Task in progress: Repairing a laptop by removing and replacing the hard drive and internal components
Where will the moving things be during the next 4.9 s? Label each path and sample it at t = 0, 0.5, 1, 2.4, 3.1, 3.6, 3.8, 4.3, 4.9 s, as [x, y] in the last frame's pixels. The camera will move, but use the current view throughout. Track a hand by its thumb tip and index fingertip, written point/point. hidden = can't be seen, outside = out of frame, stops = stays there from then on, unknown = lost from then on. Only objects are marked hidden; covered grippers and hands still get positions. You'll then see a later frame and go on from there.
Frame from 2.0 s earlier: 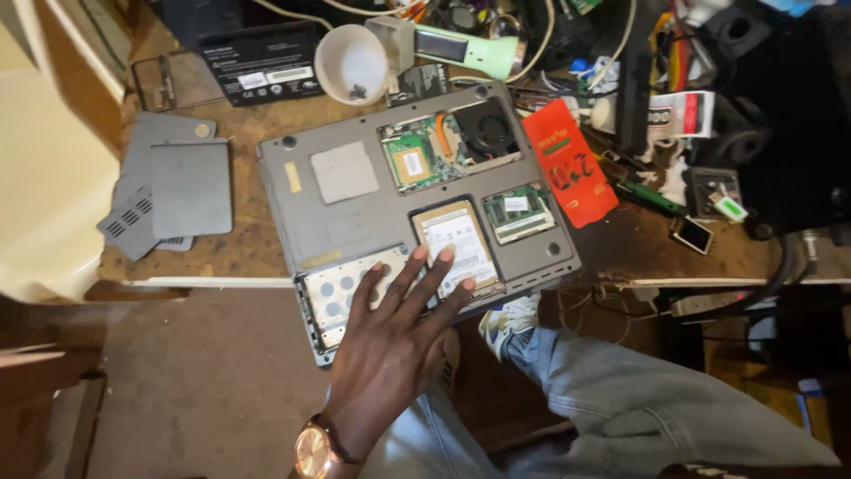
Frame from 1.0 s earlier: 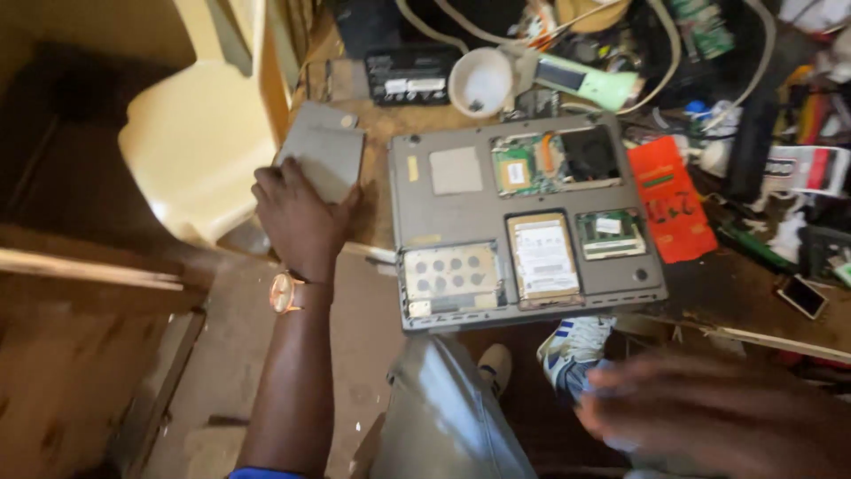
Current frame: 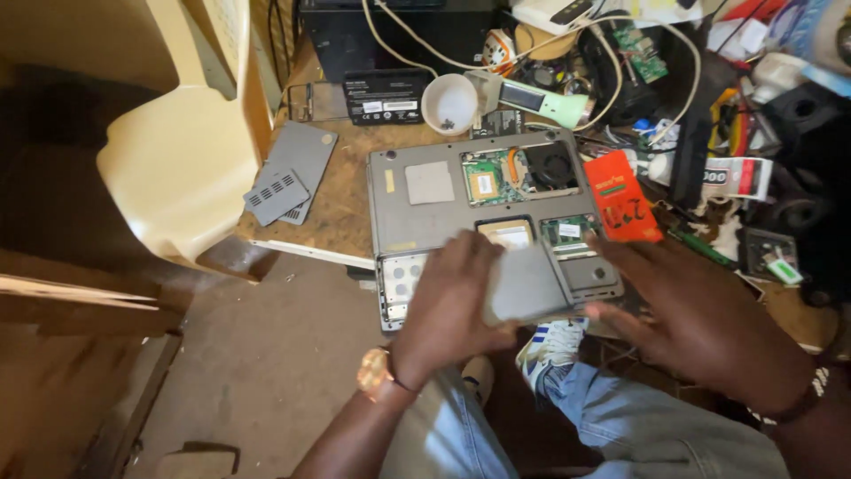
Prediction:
plain grey hard drive cover: [521, 282] [557, 293] [528, 247] [498, 242] [515, 249] [516, 245] [517, 243] [515, 258] [502, 248]
left hand: [514, 330]/[501, 250] [541, 323]/[548, 232] [352, 226]/[339, 213] [347, 234]/[355, 238] [372, 243]/[379, 246] [375, 237]/[382, 238] stops
right hand: [590, 324]/[582, 248] [571, 345]/[574, 259] [532, 302]/[556, 226] unknown

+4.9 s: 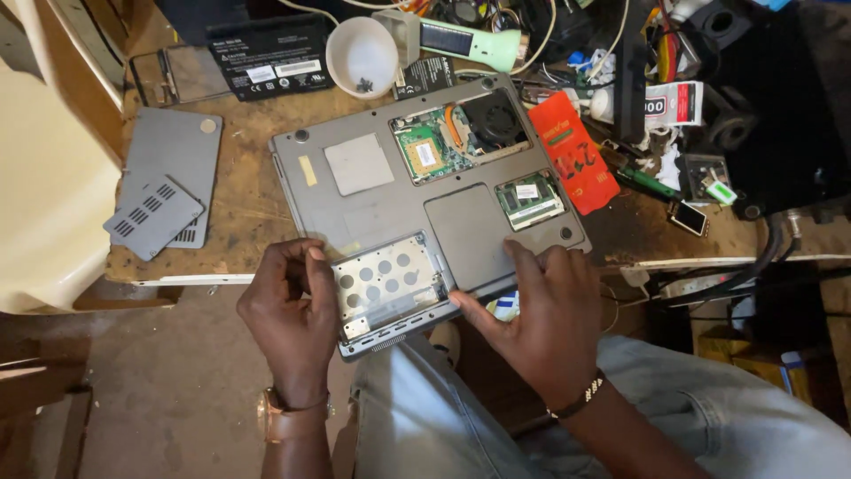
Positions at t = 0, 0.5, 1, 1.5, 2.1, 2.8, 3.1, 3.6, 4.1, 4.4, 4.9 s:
plain grey hard drive cover: [469, 237] [469, 237] [488, 240] [493, 236] [489, 234] [486, 232] [486, 234] [495, 244] [502, 243] [496, 242] [492, 241]
left hand: [308, 252]/[318, 246] [309, 253]/[318, 251] [475, 306]/[473, 265] [488, 297]/[491, 254] [479, 294]/[485, 244] [473, 281]/[484, 245] [475, 281]/[484, 247] [492, 308]/[497, 257] [478, 290]/[491, 259] [488, 297]/[493, 265] [489, 302]/[491, 274]
right hand: [452, 292]/[508, 242] [453, 299]/[507, 241] [536, 288]/[519, 246] [542, 281]/[511, 242] [536, 276]/[503, 241] [520, 280]/[499, 243] [505, 284]/[497, 247] [542, 273]/[510, 221] [540, 262]/[508, 237] [549, 256]/[504, 243] [532, 276]/[503, 256]

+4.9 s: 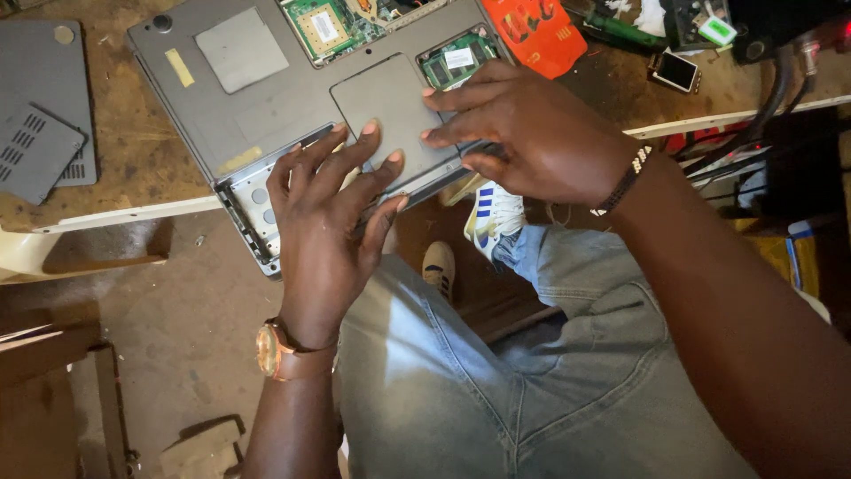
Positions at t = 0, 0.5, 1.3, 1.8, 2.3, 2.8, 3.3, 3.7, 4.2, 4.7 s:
left hand: [405, 197]/[402, 162] [398, 185]/[396, 139] [395, 188]/[376, 117] [398, 186]/[367, 114] [408, 188]/[374, 151] [362, 180]/[323, 119] [408, 192]/[356, 124] [392, 180]/[366, 133] [395, 180]/[373, 135] [390, 181]/[372, 139]
right hand: [465, 162]/[426, 143] [448, 151]/[420, 127] [408, 191]/[373, 85] [436, 192]/[384, 110] [433, 169]/[381, 136] [429, 149]/[390, 97] [429, 176]/[394, 125] [427, 174]/[397, 123] [439, 160]/[402, 126] [439, 160]/[406, 131]

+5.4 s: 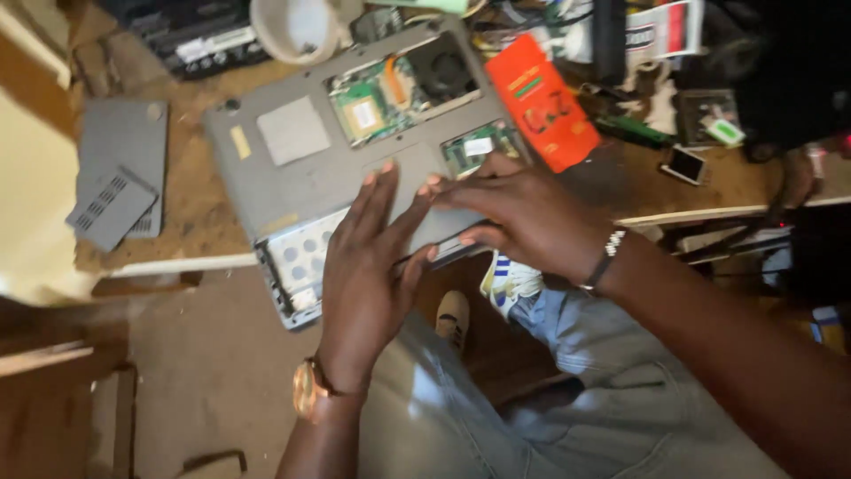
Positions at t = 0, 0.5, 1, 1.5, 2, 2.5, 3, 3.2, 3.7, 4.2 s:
green-handled screwdriver: [633, 130] [633, 130] [635, 117] [734, 67] [550, 243] [514, 226] [515, 222] [475, 224] [479, 227] [481, 227]
left hand: [435, 242]/[429, 185] [440, 276]/[456, 221] [422, 284]/[454, 226] [428, 266]/[455, 242] [450, 242]/[445, 249] [450, 242]/[447, 252] stops
right hand: [459, 239]/[429, 193] [507, 171]/[492, 140] [640, 131]/[639, 115] [702, 87]/[726, 80] [499, 246]/[519, 256] [472, 234]/[489, 227] [464, 228]/[517, 210] [472, 233]/[443, 201] [471, 239]/[448, 213] [470, 238]/[452, 211]

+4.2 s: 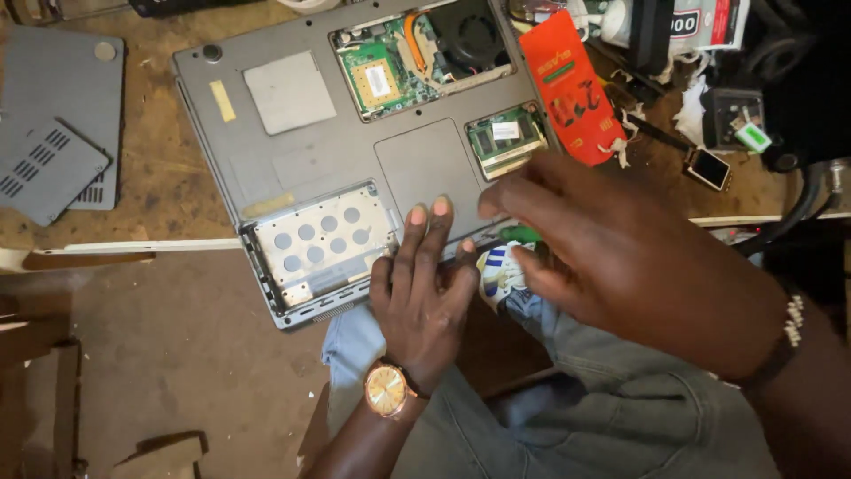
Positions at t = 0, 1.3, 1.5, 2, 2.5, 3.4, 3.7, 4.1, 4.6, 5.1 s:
green-handled screwdriver: [520, 234] [470, 259] [453, 258] [433, 273] [414, 274] [454, 275] [454, 270] [447, 266] [449, 270] [422, 281]
left hand: [470, 247]/[467, 263] [426, 274]/[421, 282] [428, 272]/[422, 281] [426, 270]/[425, 285] [425, 273]/[427, 279] [426, 273]/[427, 283] [424, 275]/[428, 277] [426, 270]/[424, 284] stops
right hand: [512, 249]/[494, 215] [474, 283]/[455, 256] [467, 278]/[443, 258] [457, 280]/[439, 256] [444, 277]/[442, 250] [459, 278]/[441, 257] [448, 281]/[433, 244] [464, 271]/[442, 257] [453, 275]/[433, 247] [435, 271]/[444, 244]

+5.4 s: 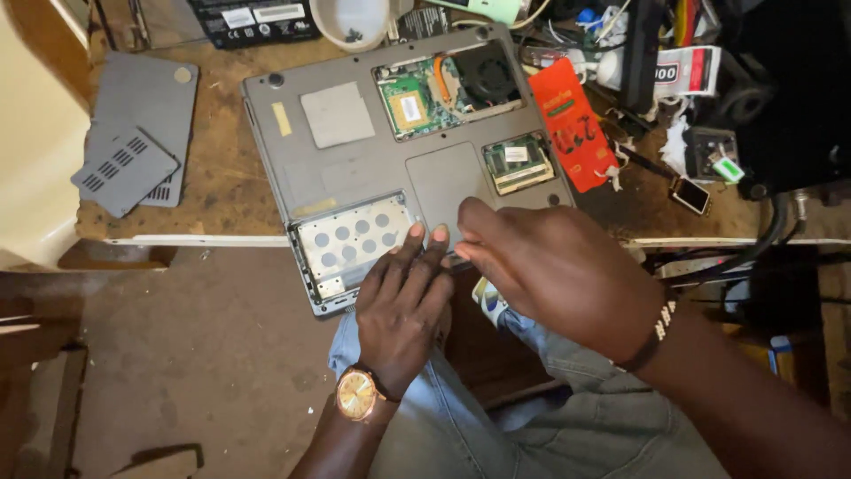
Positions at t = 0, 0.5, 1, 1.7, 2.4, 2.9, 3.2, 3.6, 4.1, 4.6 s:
green-handled screwdriver: [459, 258] [472, 254] [461, 263] [548, 238] [546, 239] [509, 240] [512, 242] [522, 244] [528, 242] [534, 236]
left hand: [446, 272]/[446, 279] [444, 275]/[443, 280] [445, 275]/[446, 279] [457, 270]/[485, 233] [464, 271]/[492, 246] [476, 270]/[488, 250] stops
right hand: [462, 263]/[466, 239] [473, 263]/[464, 248] [469, 277]/[444, 250] [529, 252]/[540, 241] [527, 252]/[544, 241] [535, 252]/[510, 235] [511, 254]/[527, 239] [521, 257]/[500, 222] [515, 254]/[509, 217] [526, 241]/[527, 219]

